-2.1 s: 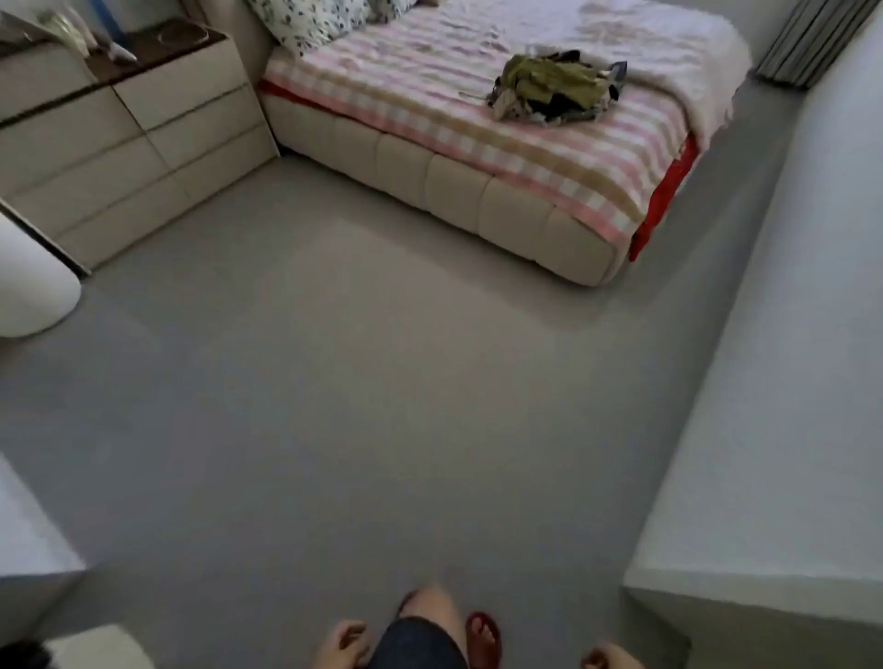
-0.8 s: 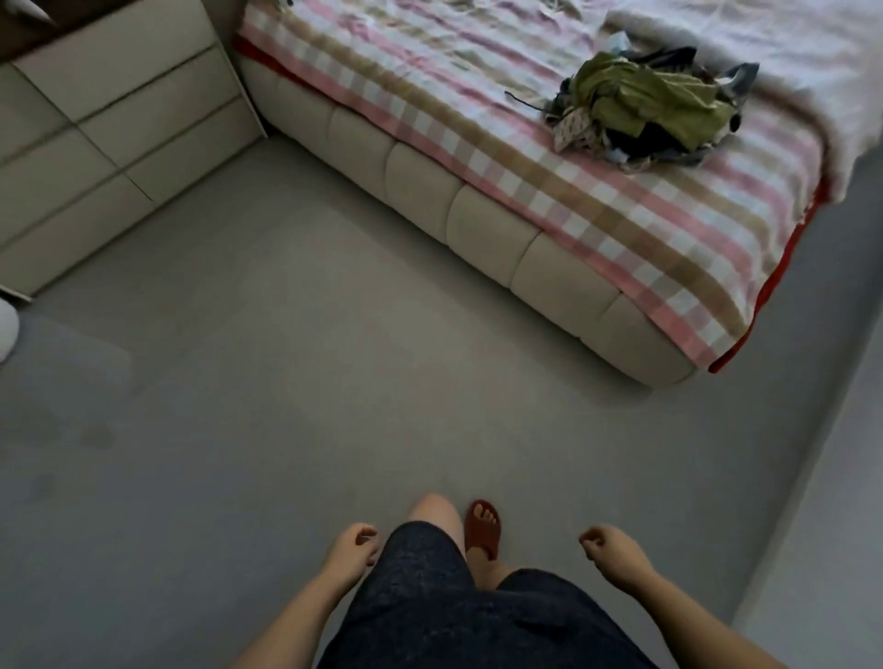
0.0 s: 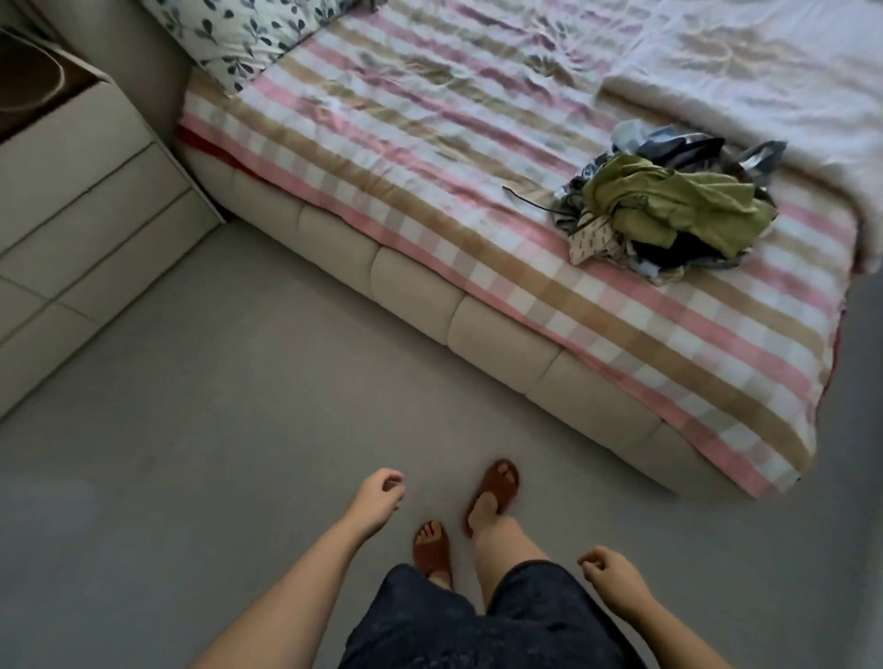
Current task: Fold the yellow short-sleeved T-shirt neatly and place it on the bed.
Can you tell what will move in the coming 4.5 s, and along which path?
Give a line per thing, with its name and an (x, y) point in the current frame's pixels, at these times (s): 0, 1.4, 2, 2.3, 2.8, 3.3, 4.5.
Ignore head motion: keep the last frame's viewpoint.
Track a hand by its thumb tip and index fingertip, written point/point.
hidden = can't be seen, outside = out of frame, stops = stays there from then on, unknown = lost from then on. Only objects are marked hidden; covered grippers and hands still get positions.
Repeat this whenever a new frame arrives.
yellow short-sleeved T-shirt: (679, 204) (684, 206) (709, 155) (673, 99) (597, 86) (478, 57) (431, 38)
left hand: (396, 491)/(398, 483) (594, 185)/(599, 177) (658, 90)/(665, 82) (696, 3)/outside (556, 9)/(545, 19) outside outside
right hand: (585, 565)/(580, 567) (617, 175)/(625, 156) (654, 97)/(659, 89) outside outside outside outside

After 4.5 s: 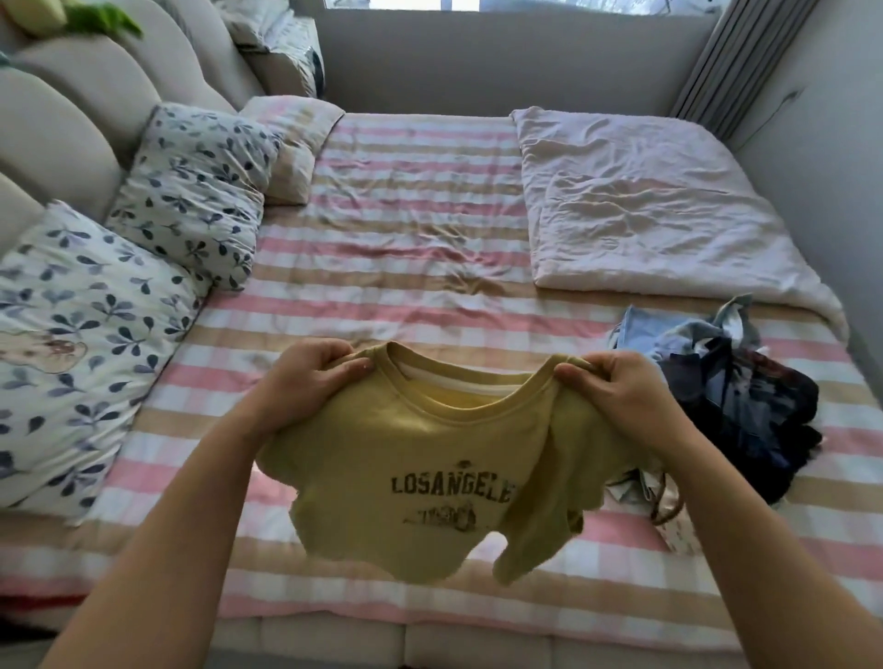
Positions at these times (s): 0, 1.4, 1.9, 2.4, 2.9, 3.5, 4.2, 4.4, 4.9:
yellow short-sleeved T-shirt: (441, 469) (442, 403) (450, 407) (446, 421) (450, 430) (455, 444) (456, 395) stops
left hand: (372, 359)/(361, 379) (441, 376)/(439, 362) (459, 381)/(454, 357) (396, 438)/(389, 430) (359, 472)/(355, 468) (358, 519)/(353, 520) (374, 379)/(378, 378) (379, 360)/(380, 366) (373, 425)/(373, 427)
right hand: (550, 368)/(553, 387) (502, 368)/(515, 382) (532, 355)/(537, 363) (520, 448)/(527, 447) (542, 475)/(550, 472) (558, 535)/(565, 537) (546, 381)/(542, 381) (540, 362)/(539, 365) (535, 425)/(539, 432)

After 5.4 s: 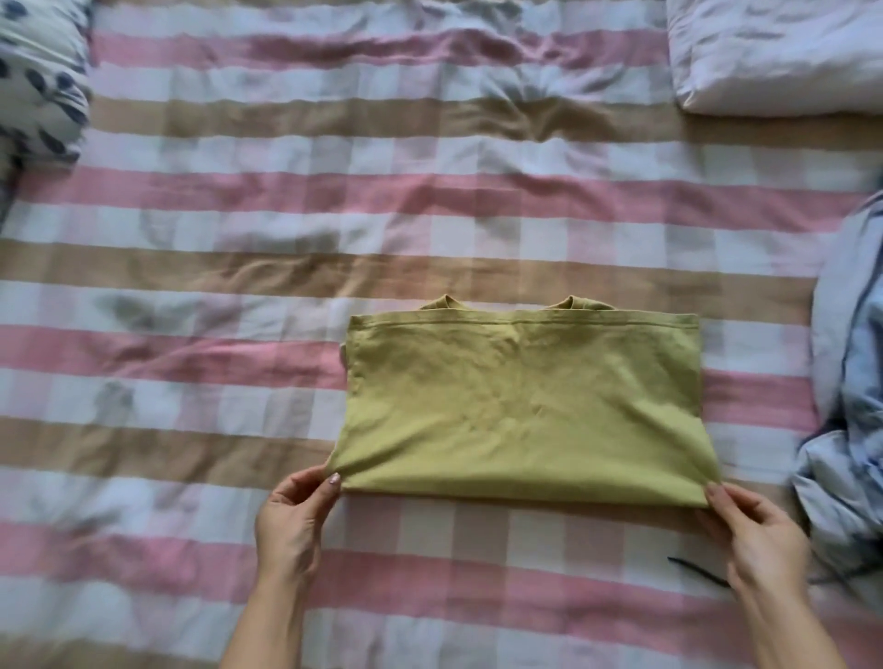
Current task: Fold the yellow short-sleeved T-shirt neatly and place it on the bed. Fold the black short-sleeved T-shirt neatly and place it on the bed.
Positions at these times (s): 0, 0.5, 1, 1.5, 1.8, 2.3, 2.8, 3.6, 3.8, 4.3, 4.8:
yellow short-sleeved T-shirt: (524, 404) (514, 448) (507, 446) (492, 444) (419, 444) (419, 443) (335, 297) (303, 260) stops
left hand: (335, 482)/(328, 472) (522, 461)/(532, 439) (699, 411)/(646, 379) (537, 366)/(544, 351) (364, 383)/(363, 367) (352, 424)/(344, 425) (294, 293)/(280, 280) (267, 327)/(250, 332) (259, 344)/(223, 341) (735, 463)/(750, 455) outside
right hand: (708, 490)/(719, 488) (681, 515)/(689, 492) (660, 531)/(671, 537) (500, 556)/(522, 541) (358, 549)/(356, 547) (483, 448)/(506, 428) (393, 296)/(383, 280) (368, 327)/(368, 347) (397, 352)/(391, 368) (817, 488)/(815, 482) outside

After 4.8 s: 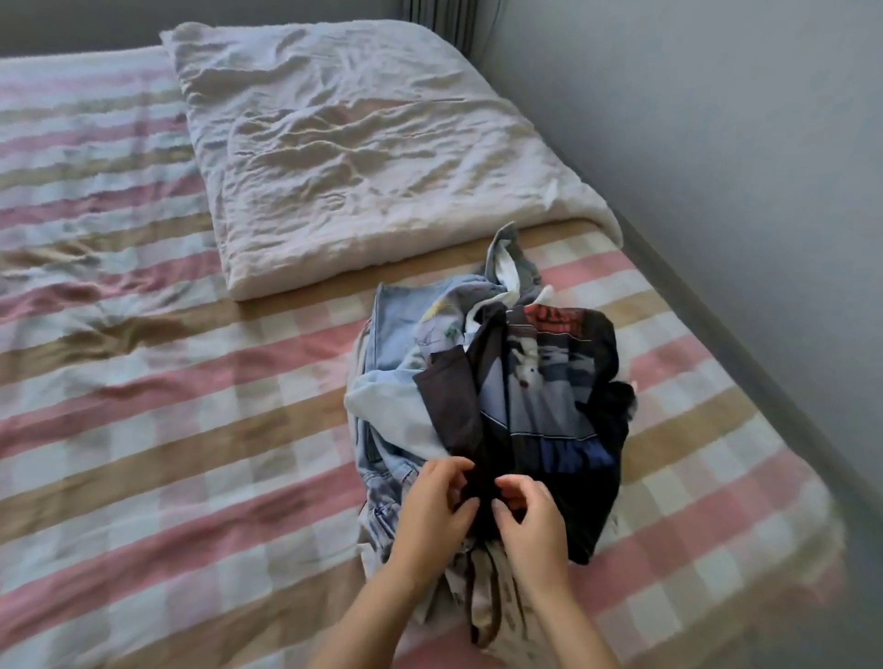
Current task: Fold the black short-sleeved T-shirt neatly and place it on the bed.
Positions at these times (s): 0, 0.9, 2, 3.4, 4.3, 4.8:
black printed short-sleeved T-shirt: (541, 414) (327, 548) outside outside (136, 613) (128, 637)
left hand: (473, 498)/(471, 465) outside/(3, 611) outside unknown
right hand: (493, 498)/(491, 481) outside (140, 644)/(146, 639) outside (199, 430)/(212, 422) outside/(257, 654)

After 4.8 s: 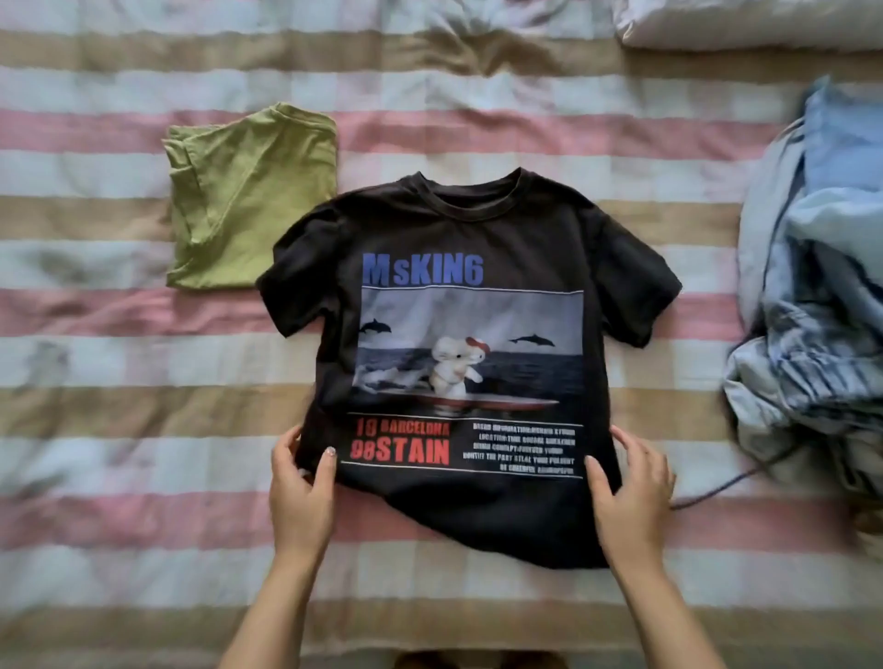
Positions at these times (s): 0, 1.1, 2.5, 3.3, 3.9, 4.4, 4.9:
black printed short-sleeved T-shirt: (466, 366) (472, 398) (492, 347) (494, 339) (479, 352) (454, 345) (448, 334)
left hand: (328, 451)/(307, 427) (320, 580)/(312, 572) (666, 248)/(645, 243) (686, 253)/(690, 248) (415, 258)/(424, 248) (258, 297)/(261, 302) (252, 290)/(229, 281)
right hand: (592, 456)/(610, 432) (642, 572)/(649, 567) (675, 284)/(675, 282) (692, 351)/(699, 343) (550, 301)/(540, 284) (289, 261)/(287, 237) (277, 247)/(282, 241)

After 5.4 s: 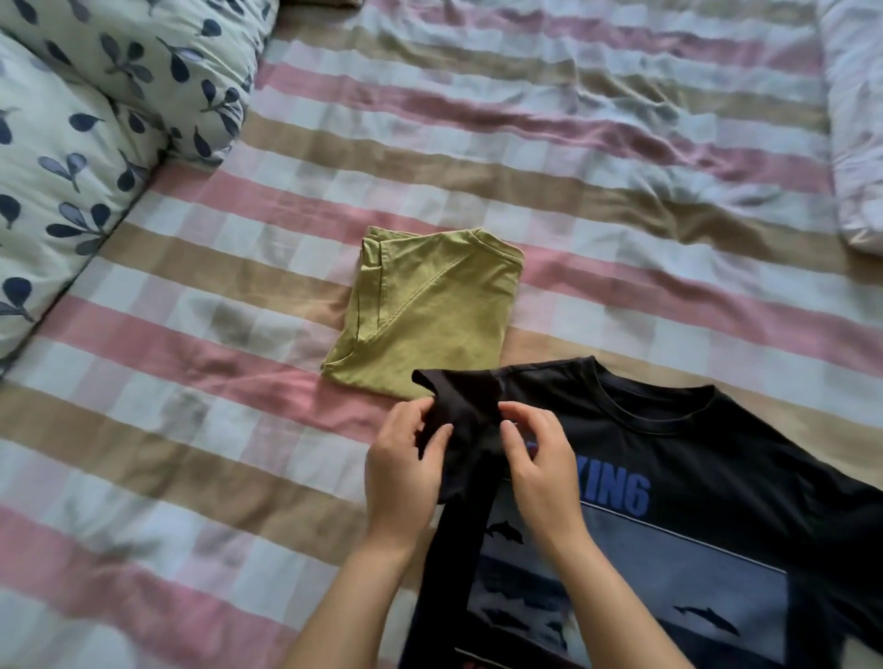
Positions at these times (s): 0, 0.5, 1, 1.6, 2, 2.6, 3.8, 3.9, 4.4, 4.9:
black printed short-sleeved T-shirt: (635, 566) (650, 582) (671, 575) (693, 554) (654, 563) (622, 555) outside outside outside outside
left hand: (446, 421)/(436, 395) (516, 408)/(524, 371) (682, 475)/(677, 447) outside (740, 461)/(743, 448) (538, 405)/(531, 352) (433, 658)/(446, 666) (424, 665)/outside outside outside
right hand: (502, 418)/(494, 401) (532, 450)/(557, 411) (778, 527)/(797, 502) outside (811, 548)/(796, 513) (756, 459)/(765, 423) outside outside outside outside

